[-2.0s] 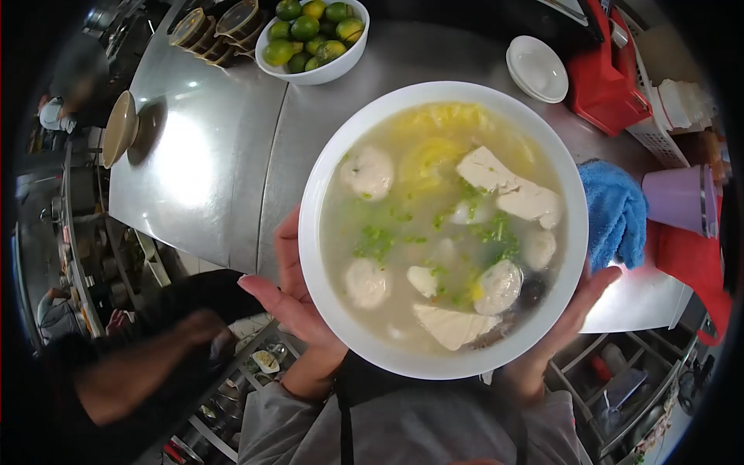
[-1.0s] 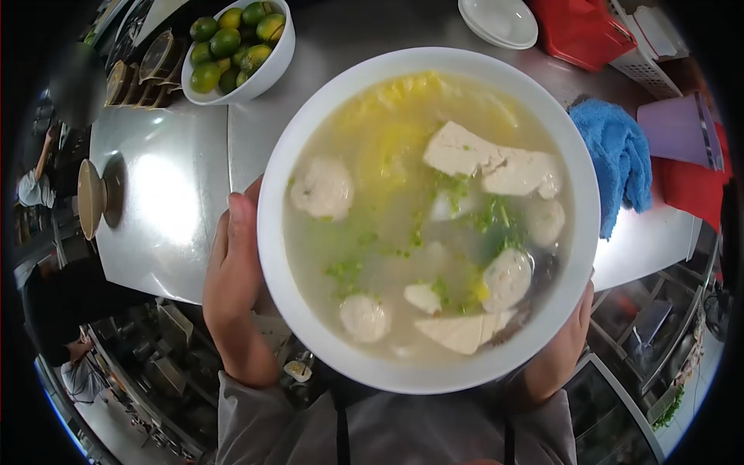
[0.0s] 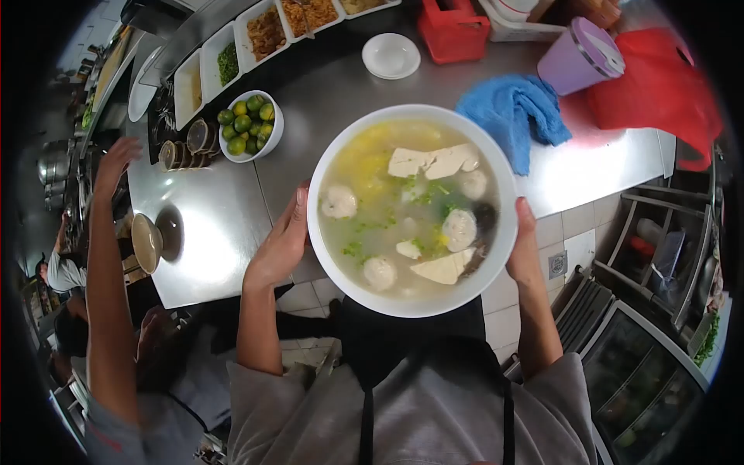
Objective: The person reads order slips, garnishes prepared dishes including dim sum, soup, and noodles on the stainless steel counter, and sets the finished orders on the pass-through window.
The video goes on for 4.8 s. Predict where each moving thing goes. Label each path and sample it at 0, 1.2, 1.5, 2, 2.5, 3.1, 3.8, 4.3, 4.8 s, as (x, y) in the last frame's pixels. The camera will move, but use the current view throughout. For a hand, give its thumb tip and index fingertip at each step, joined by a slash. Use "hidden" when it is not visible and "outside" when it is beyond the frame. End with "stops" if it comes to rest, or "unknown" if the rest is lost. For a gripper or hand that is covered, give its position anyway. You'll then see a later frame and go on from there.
white bowl of soup with saucer: (412, 210) (698, 200) (694, 149) (674, 85) (658, 61) stops
left hand: (300, 187)/(322, 180) (688, 164)/(673, 168) (685, 124)/(669, 127) (662, 74)/(649, 76) (653, 63)/(638, 62) (692, 144)/(687, 132) (597, 262)/(573, 267) (653, 199)/(642, 190) (661, 158)/(656, 139)
right hand: (522, 192)/(483, 187) (707, 205)/(693, 200) (701, 150)/(687, 147) (677, 76)/(667, 84) (660, 52)/(651, 58) unknown

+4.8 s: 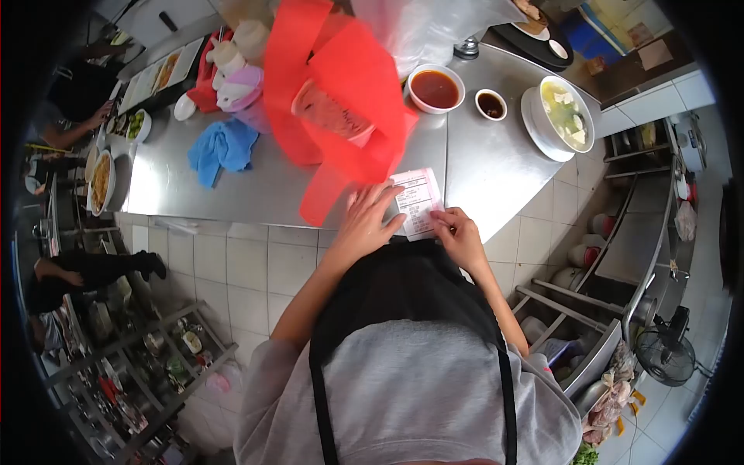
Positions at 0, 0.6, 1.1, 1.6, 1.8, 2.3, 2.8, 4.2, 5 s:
printed paper order slip: (417, 202) (412, 207) (409, 202) (415, 206) (412, 207) (411, 206) (565, 114) hidden hidden
left hand: (401, 216)/(399, 190) (402, 226)/(397, 187) (402, 231)/(397, 189) (401, 232)/(397, 188) (401, 230)/(396, 188) (400, 229)/(400, 186) (388, 224)/(381, 186) (386, 203)/(373, 182) (429, 230)/(430, 210)
right hand: (437, 225)/(433, 214) (442, 213)/(437, 205) (419, 231)/(409, 221) (446, 200)/(445, 182) (439, 204)/(436, 184) (438, 206)/(431, 189) (573, 150)/(572, 125) unknown

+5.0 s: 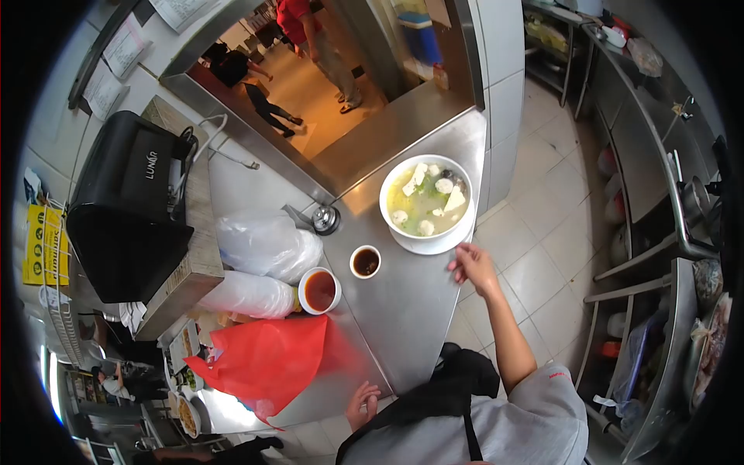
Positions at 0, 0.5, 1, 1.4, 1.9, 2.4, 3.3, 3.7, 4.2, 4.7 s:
white plate of stir-fried noodles: (187, 415) (187, 415) (187, 415) (187, 415) (187, 415) (187, 415) (188, 417) (184, 421) (205, 421) (238, 426)
left hand: (373, 396)/(365, 382) (374, 406)/(366, 395) (374, 410)/(366, 398) (363, 414)/(354, 404) (325, 443)/(305, 441) outside (197, 420)/(202, 422) (193, 429)/(196, 424) (213, 442)/(216, 437) (249, 449)/(248, 438)
right hand: (460, 250)/(454, 248) (458, 237)/(456, 245) (442, 221)/(441, 228) (440, 229)/(442, 238) (317, 450)/(309, 447) (262, 441)/(244, 434) (175, 365)/(173, 361) (187, 352)/(189, 349) (168, 349)/(168, 347) (214, 423)/(214, 419)

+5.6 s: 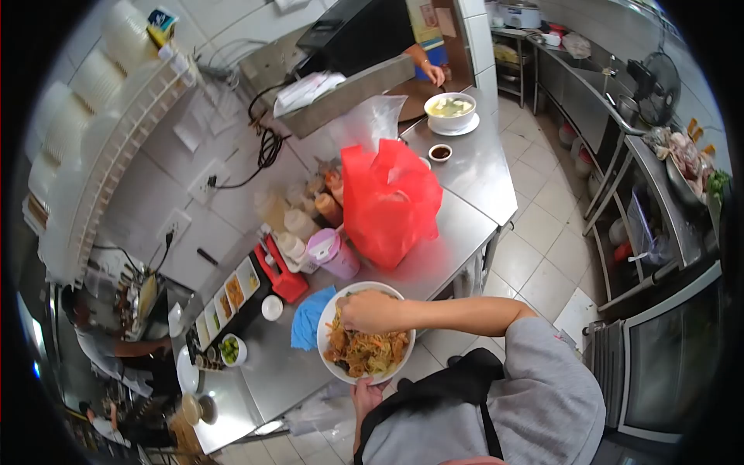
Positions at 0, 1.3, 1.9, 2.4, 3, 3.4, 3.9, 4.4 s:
white plate of stir-fried noodles: (366, 334) (386, 328) (422, 298) (474, 228) (471, 220) (467, 254) (383, 319) (340, 330)
left hand: (370, 379)/(362, 362) (386, 375)/(379, 360) (416, 346)/(406, 328) (482, 272)/(469, 262) (484, 257)/(470, 251) (478, 300)/(466, 289) (405, 364)/(385, 356) (373, 364)/(356, 360)
right hand: (351, 325)/(351, 322) (370, 317)/(366, 310) (507, 255)/(506, 263) (607, 342)/(608, 345) (585, 314)/(585, 320) (579, 308)/(584, 309) (477, 263)/(471, 255) (331, 249)/(318, 241)

